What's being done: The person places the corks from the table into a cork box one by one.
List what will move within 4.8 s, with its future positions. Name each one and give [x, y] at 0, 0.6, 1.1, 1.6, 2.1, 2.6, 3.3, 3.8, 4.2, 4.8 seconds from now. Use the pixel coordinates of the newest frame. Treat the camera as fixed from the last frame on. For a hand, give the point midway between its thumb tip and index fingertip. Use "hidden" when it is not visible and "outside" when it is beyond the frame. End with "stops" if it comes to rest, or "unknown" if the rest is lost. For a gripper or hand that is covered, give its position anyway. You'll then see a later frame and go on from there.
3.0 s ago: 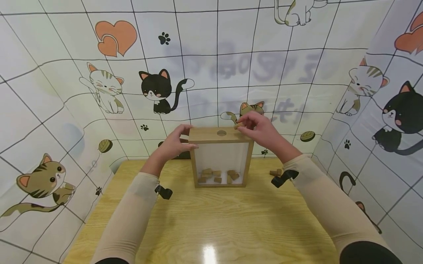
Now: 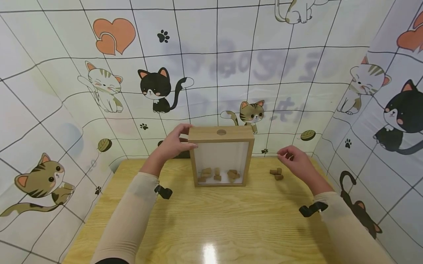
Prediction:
brown cork: [279, 177] [279, 177] [279, 176] [279, 176] [279, 176] [274, 171] [269, 154] [266, 138] [257, 129] [242, 127]
brown cork: [273, 172] [273, 172] [273, 172] [273, 169] [272, 166] [269, 162] [266, 159] stops
right hand: [281, 155] [281, 174] [279, 177] [280, 181] [279, 179] [274, 171] [270, 154] [267, 139] [258, 130] [245, 127]

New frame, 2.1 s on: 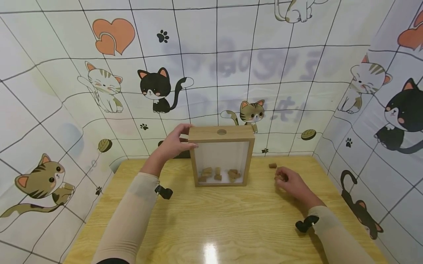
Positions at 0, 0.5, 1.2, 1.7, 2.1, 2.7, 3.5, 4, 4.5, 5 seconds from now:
brown cork: [279, 176] [274, 171] [270, 154] [266, 137] [257, 129] [242, 127] [227, 129] [222, 130] hidden hidden
brown cork: [272, 166] [270, 162] [266, 158] stops
right hand: [279, 178] [275, 171] [270, 153] [267, 138] [259, 129] [245, 127] [232, 129] [226, 130] [237, 126] [259, 131]

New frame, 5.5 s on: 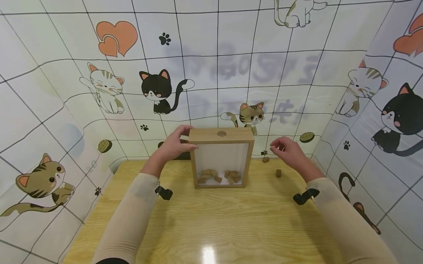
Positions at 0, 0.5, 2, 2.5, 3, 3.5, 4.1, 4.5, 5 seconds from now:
brown cork: [279, 173] [279, 173] [280, 172] [280, 166] [275, 153] [272, 142] [264, 131] [254, 129] [238, 129]
right hand: [274, 147] [281, 162] [281, 172] [280, 165] [275, 152] [274, 142] [265, 132] [256, 129] [241, 130]

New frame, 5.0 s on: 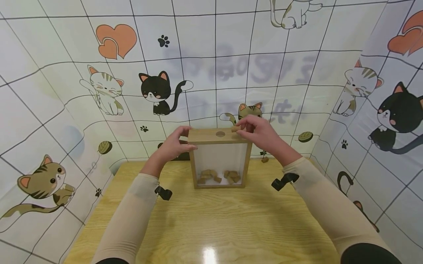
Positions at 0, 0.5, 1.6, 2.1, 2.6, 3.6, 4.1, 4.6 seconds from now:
brown cork: [236, 129] [231, 128] [220, 132] hidden hidden hidden hidden hidden
right hand: [240, 130] [234, 127] [224, 130] [231, 126] [258, 129] [270, 152] [267, 158] [267, 160]

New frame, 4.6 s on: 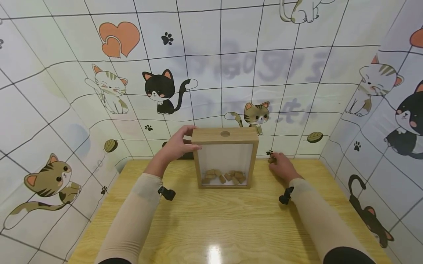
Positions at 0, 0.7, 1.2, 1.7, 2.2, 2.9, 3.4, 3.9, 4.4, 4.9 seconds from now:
brown cork: [271, 160] [273, 158] [269, 145] [267, 132] [263, 124] [246, 126] [236, 128] [231, 131] [229, 130] [226, 131]
right hand: [274, 161] [273, 161] [269, 145] [268, 132] [263, 125] [246, 126] [236, 130] [232, 133] [232, 131] [230, 130]

